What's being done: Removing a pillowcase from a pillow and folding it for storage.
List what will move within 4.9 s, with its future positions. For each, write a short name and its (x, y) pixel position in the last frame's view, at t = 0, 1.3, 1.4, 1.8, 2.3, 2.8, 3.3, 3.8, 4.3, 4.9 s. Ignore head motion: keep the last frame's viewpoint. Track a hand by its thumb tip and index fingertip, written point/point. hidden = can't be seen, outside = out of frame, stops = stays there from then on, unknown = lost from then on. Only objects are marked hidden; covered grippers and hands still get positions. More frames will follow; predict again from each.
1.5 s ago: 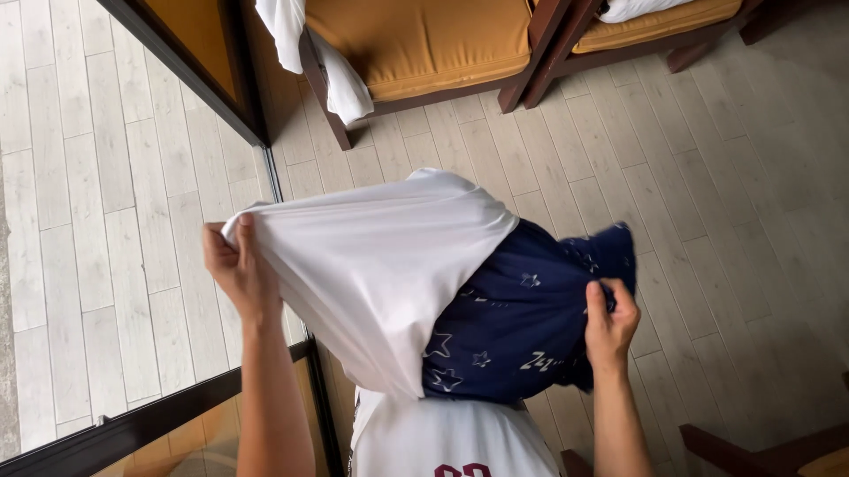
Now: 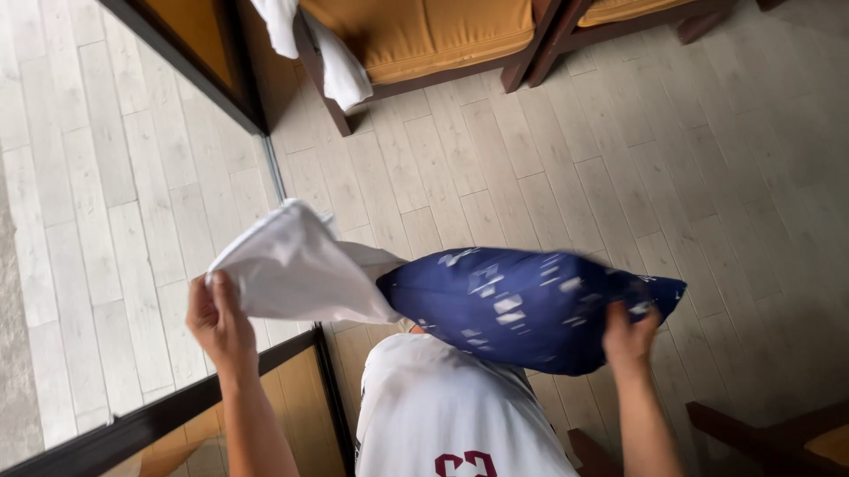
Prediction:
white pillowcase: (299, 272) (553, 222) (581, 224) (657, 155) (824, 124) (820, 86) (834, 67) outside outside outside
navy star-patterned pillow: (524, 307) (667, 280) (682, 277) (750, 254) outside outside outside outside outside outside
left hand: (218, 272)/(235, 278) (555, 171)/(558, 175) (588, 173)/(588, 178) (676, 200)/(693, 174) (828, 198)/outside (791, 103)/(783, 81) outside outside outside outside
right hand: (600, 289)/(623, 294) (720, 321)/(693, 321) (735, 325)/(707, 319) outside/(845, 328) outside outside outside outside outside outside

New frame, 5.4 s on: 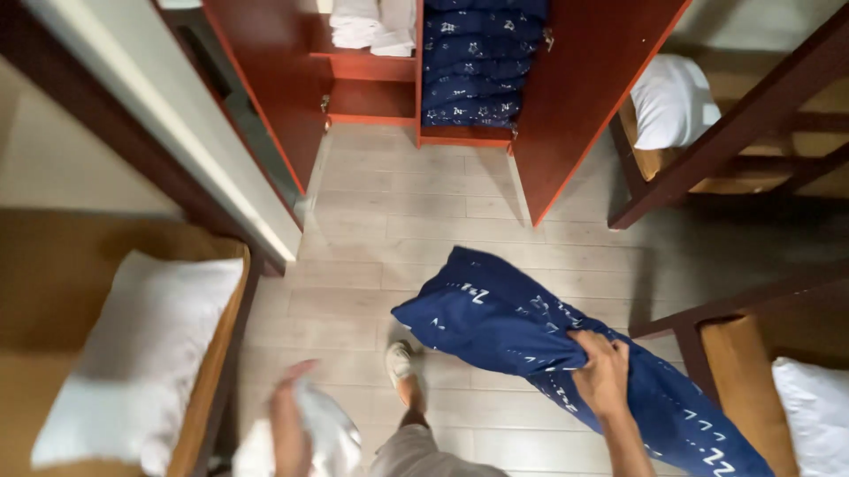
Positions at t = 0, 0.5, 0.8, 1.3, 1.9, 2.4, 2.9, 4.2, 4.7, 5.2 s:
white pillowcase: (318, 435) (395, 268) (401, 238) (389, 159) (425, 116) (412, 100) (456, 55) (454, 9) (465, 63) (482, 110)
navy star-patterned pillow: (550, 344) (508, 267) (495, 245) (476, 178) outside outside outside outside outside hidden
left hand: (291, 387)/(314, 368) (383, 244)/(408, 261) (413, 223)/(414, 229) (413, 155)/(421, 154) (401, 98)/(410, 112) (409, 106)/(417, 113) (457, 53)/(464, 60) (454, 13)/(444, 11) (458, 51)/(447, 64) (481, 129)/(470, 129)
right hand: (570, 356)/(567, 335) (555, 303)/(552, 269) (542, 276)/(532, 248) (520, 207)/(508, 199) outside (501, 29)/(499, 16) outside outside (470, 69)/(465, 75) (484, 95)/(456, 109)

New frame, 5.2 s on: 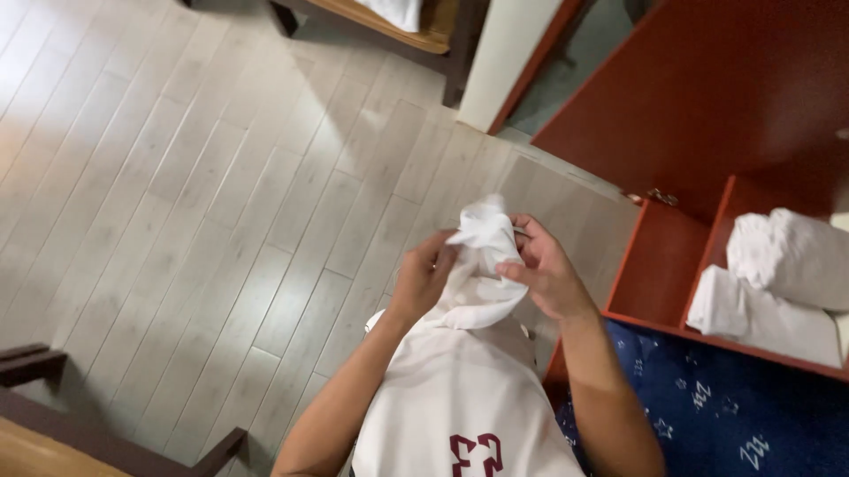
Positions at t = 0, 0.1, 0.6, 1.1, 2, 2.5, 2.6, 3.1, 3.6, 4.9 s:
white pillowcase: (480, 265) (451, 264) (348, 198) (316, 153) (192, 105) (102, 126) (88, 133) (231, 166) (243, 133) (189, 85)
left hand: (454, 250)/(463, 234) (411, 232)/(424, 226) (303, 204)/(277, 186) (224, 179)/(245, 182) (194, 135)/(202, 128) (179, 121)/(190, 119) (176, 120)/(187, 119) (130, 120)/(142, 123) (80, 106)/(92, 97) (179, 100)/(181, 107)
right hand: (495, 269)/(502, 221) (473, 260)/(471, 221) (440, 173)/(437, 163) (391, 94)/(376, 89) (180, 103)/(182, 100) outside outside (324, 111)/(328, 114) (406, 142)/(422, 137) (254, 89)/(246, 79)

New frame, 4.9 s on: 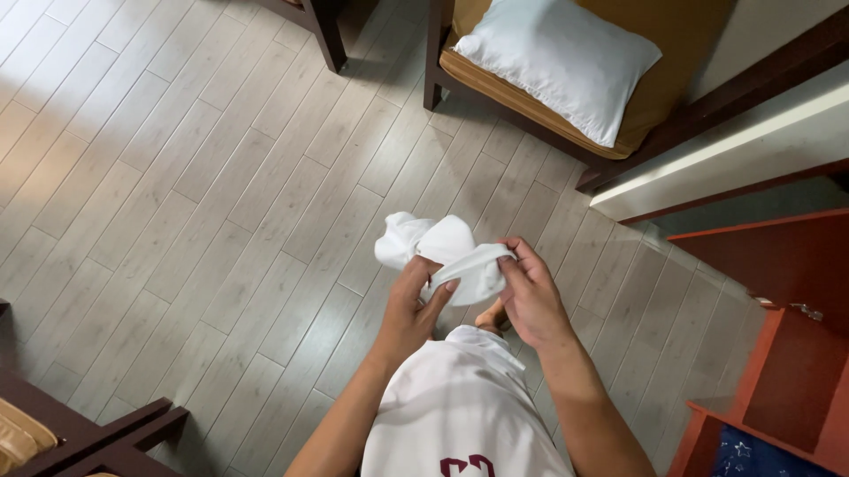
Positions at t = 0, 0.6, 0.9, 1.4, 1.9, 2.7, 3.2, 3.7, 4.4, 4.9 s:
white pillowcase: (447, 254) (469, 332) (514, 280) (455, 253) (396, 263) (485, 281) (482, 272) (525, 195) (474, 295) (509, 279)
left hand: (455, 282)/(448, 283) (432, 293)/(426, 293) (367, 285)/(369, 284) (327, 250)/(337, 245) (459, 276)/(466, 247) (459, 291)/(444, 254) (377, 242)/(379, 239) (401, 194)/(385, 181) (380, 230)/(391, 223) (393, 293)/(389, 273)
right hand: (502, 256)/(495, 245) (550, 284)/(498, 301) (689, 249)/(644, 203) (574, 234)/(609, 212) (446, 306)/(444, 268) (515, 271)/(506, 264) (601, 270)/(596, 251) (629, 233)/(624, 217) (617, 264)/(618, 255) (634, 318)/(637, 297)

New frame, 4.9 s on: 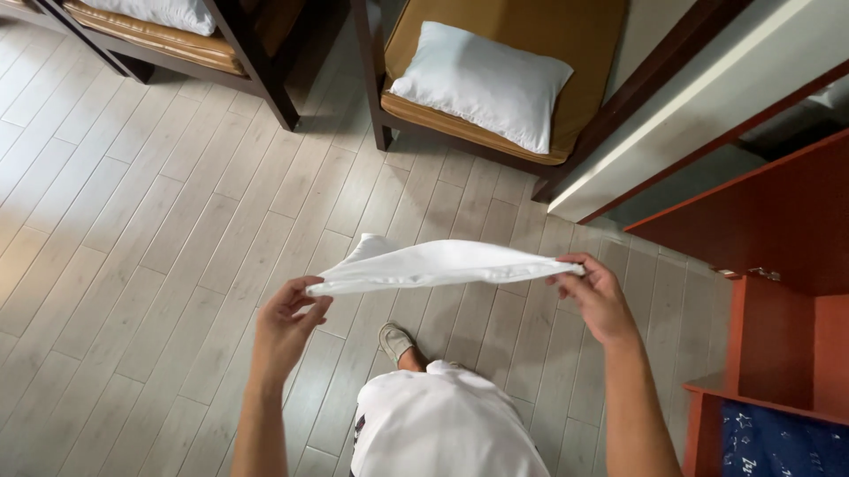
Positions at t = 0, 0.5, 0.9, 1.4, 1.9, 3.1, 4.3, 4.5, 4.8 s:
white pillowcase: (438, 265) (429, 350) (420, 342) (416, 370) (395, 296) (405, 372) (423, 321) (420, 383) (398, 374)
left hand: (331, 298)/(325, 282) (274, 438)/(282, 432) (292, 289)/(307, 299) (328, 354)/(325, 365) (302, 312)/(290, 309) (334, 404)/(321, 405) (318, 324)/(328, 321) (313, 335)/(319, 339) (316, 327)/(315, 332)
right hand: (558, 277)/(558, 258) (590, 400)/(584, 393) (575, 299)/(519, 294) (502, 350)/(498, 358) (490, 323)/(486, 333) (490, 410)/(492, 419) (521, 333)/(521, 325) (514, 355)/(514, 348) (490, 380)/(492, 381)

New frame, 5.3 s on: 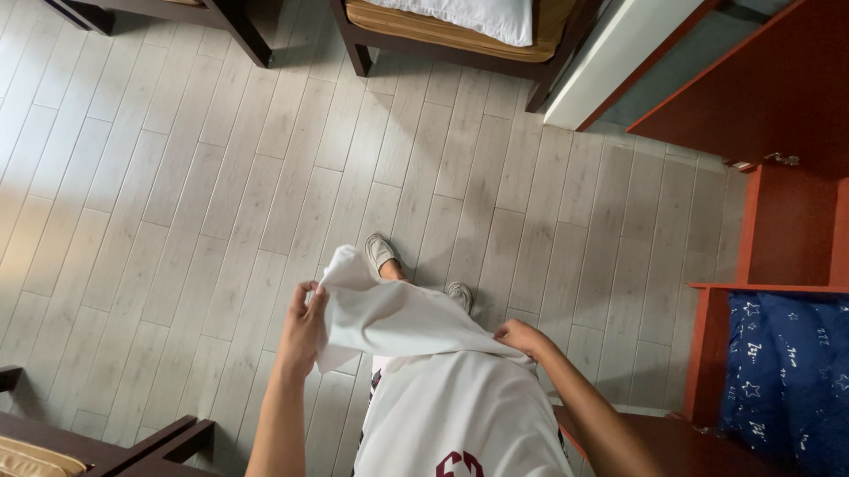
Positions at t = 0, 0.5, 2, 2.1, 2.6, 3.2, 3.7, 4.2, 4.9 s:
white pillowcase: (405, 318) (432, 298) (473, 188) (468, 197) (426, 184) (421, 169) (494, 130) (553, 50) (643, 61)
left hand: (318, 287)/(322, 290) (326, 298)/(324, 298) (355, 171)/(358, 141) (353, 149)/(351, 136) (363, 51)/(366, 45) (374, 70)/(374, 82) outside/(479, 5) (565, 75)/(563, 58) (585, 49)/(609, 41)
right hand: (492, 340)/(495, 343) (550, 270)/(543, 272) (563, 277)/(587, 243) (566, 273)/(576, 255) (538, 288)/(536, 285) (492, 257)/(508, 257) (568, 237)/(557, 237) (516, 70)/(529, 59) (600, 105)/(655, 109)

